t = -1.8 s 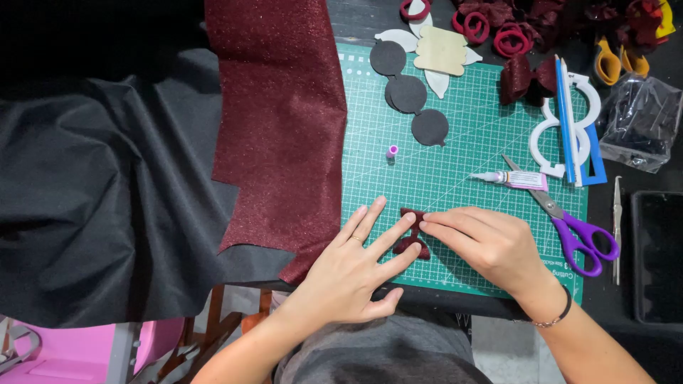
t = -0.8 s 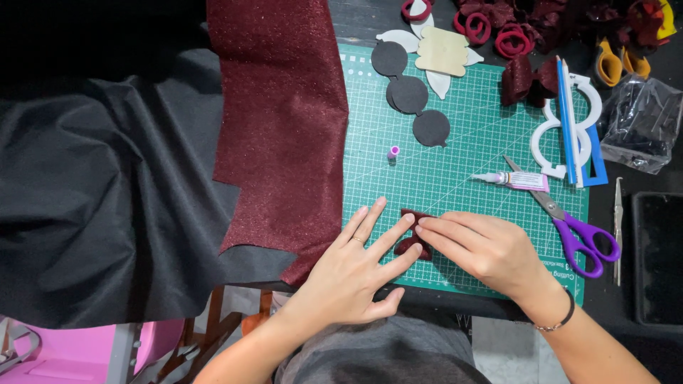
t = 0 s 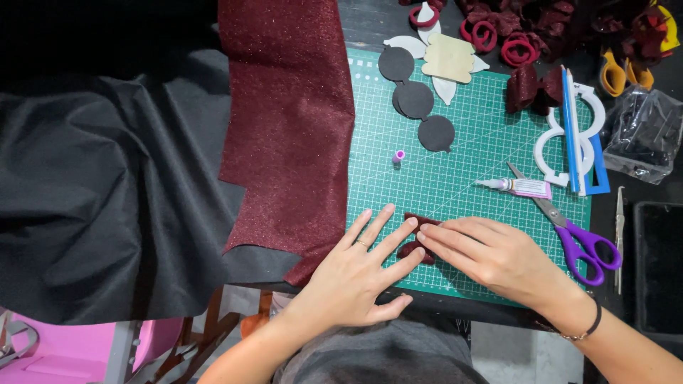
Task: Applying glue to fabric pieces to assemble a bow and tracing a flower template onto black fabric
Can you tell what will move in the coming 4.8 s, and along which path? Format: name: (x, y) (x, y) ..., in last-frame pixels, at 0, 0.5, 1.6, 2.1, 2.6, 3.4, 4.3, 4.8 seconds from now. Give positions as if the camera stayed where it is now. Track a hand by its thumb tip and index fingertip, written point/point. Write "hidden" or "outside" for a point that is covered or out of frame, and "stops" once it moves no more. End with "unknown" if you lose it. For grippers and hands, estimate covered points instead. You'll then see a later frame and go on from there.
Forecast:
left hand: (411, 299)/(423, 253) (420, 299)/(421, 247) (406, 296)/(416, 249) (405, 292)/(416, 242) (401, 281)/(420, 237) (393, 291)/(418, 250) (396, 288)/(417, 251) (402, 291)/(420, 252)

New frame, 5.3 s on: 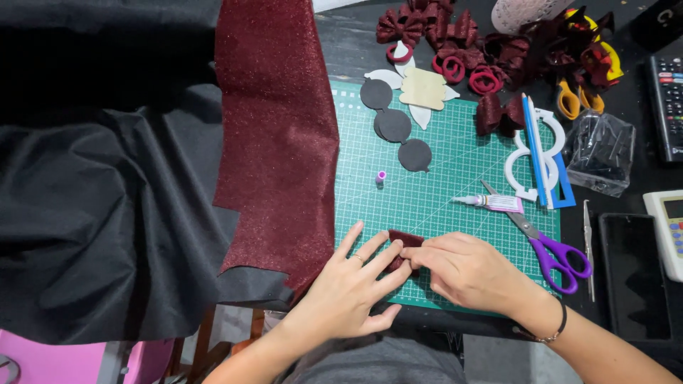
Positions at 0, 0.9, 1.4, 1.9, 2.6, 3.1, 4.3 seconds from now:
burgundy glitter bow: (404, 251) (406, 253) (407, 253) (406, 252) (407, 252) (415, 247) (494, 151)
left hand: (401, 308)/(409, 265) (403, 276)/(388, 275) (395, 272)/(392, 265) (395, 279)/(395, 263) (400, 263)/(406, 253) (399, 254)/(400, 244) (414, 343)/(403, 335)
right hand: (433, 265)/(409, 256) (435, 267)/(411, 257) (435, 266)/(411, 257) (433, 266)/(409, 257) (452, 255)/(459, 247) (439, 267)/(439, 222) (471, 151)/(481, 149)

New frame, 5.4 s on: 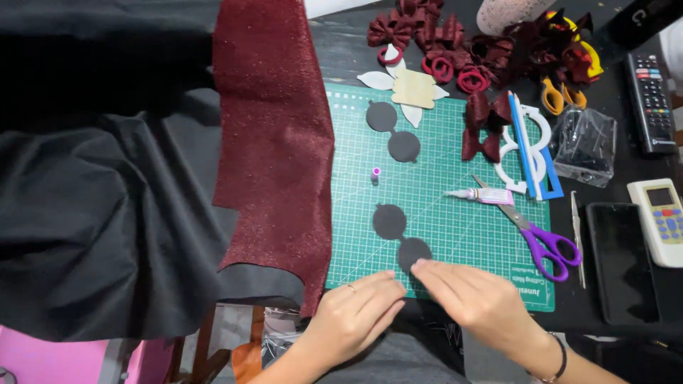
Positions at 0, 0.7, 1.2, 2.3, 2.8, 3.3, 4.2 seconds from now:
pink and white glue tube: (485, 195) (490, 229) (460, 282) (450, 277) (453, 271) (470, 237) (465, 229)
left hand: (400, 302)/(402, 292) (419, 298)/(418, 259) (413, 302)/(420, 265) (412, 301)/(419, 265) (413, 290)/(415, 265) (403, 266)/(409, 260) (402, 267)/(389, 261)
right hand: (429, 280)/(416, 269) (486, 238)/(488, 221) (463, 291)/(460, 272) (479, 283)/(453, 267) (475, 289)/(460, 266) (464, 239)/(470, 227) (419, 259)/(427, 259)

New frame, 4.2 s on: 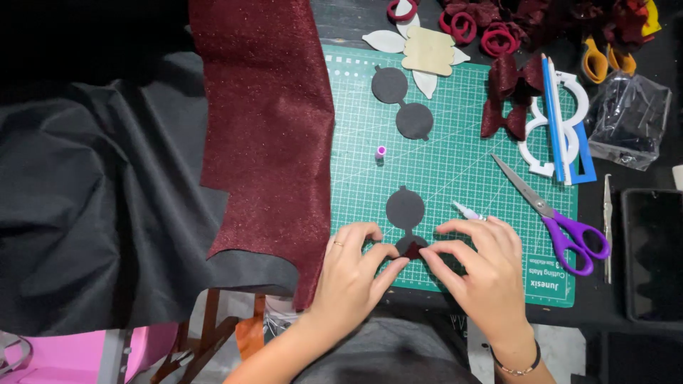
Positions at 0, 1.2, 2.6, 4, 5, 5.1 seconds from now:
pink and white glue tube: (477, 220) (477, 220) (477, 220) (419, 194) (405, 194) (402, 192)
left hand: (405, 260)/(391, 253) (402, 246)/(388, 248) (397, 241)/(404, 229) (393, 237)/(399, 230) stops
right hand: (424, 251)/(434, 251) (415, 240)/(427, 238) (414, 236)/(428, 240) (422, 198)/(423, 186) (438, 204)/(412, 196) (434, 203)/(409, 194)

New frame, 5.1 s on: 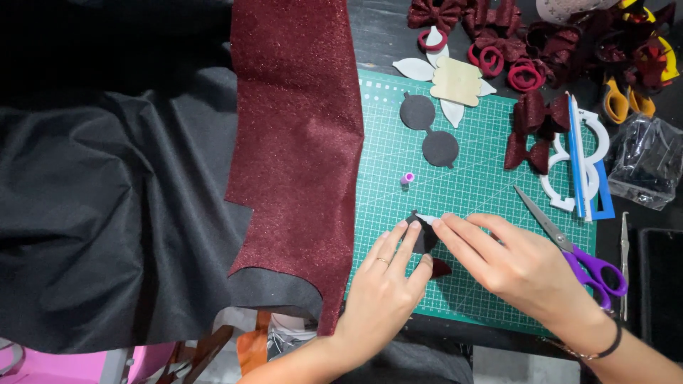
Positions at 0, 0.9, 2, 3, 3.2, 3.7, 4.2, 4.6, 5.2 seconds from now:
pink and white glue tube: (435, 222) (453, 213) (443, 214) (449, 220) (491, 212) (527, 238) stops
left hand: (422, 264)/(425, 260) (421, 263)/(425, 261) (420, 262)/(425, 260) (421, 264)/(426, 261) (419, 269)/(427, 261) (424, 269)/(430, 258) (420, 286)/(427, 266) (419, 296)/(428, 270) (418, 299)/(427, 272)
right hand: (466, 235)/(441, 223) (468, 221)/(463, 205) (451, 221)/(445, 202) (459, 247)/(445, 235) (494, 237)/(493, 228) (447, 282)/(442, 268) (442, 288)/(437, 270) (450, 278)/(441, 261) (431, 243)/(440, 212)

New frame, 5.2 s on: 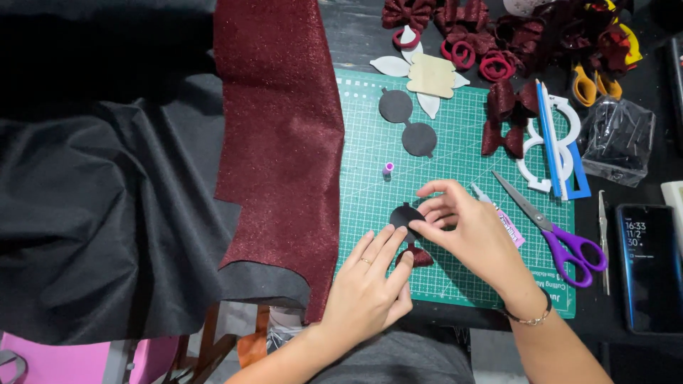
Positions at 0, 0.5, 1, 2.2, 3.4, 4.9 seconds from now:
left hand: (403, 282)/(410, 256) (405, 288)/(411, 256) (403, 288)/(411, 254) (402, 285)/(411, 254) (402, 284)/(412, 254) (404, 290)/(413, 240)
right hand: (412, 228)/(419, 198) (428, 237)/(419, 231) (427, 240)/(419, 230) (431, 237)/(421, 233) (432, 245)/(416, 237) (464, 254)/(459, 236)

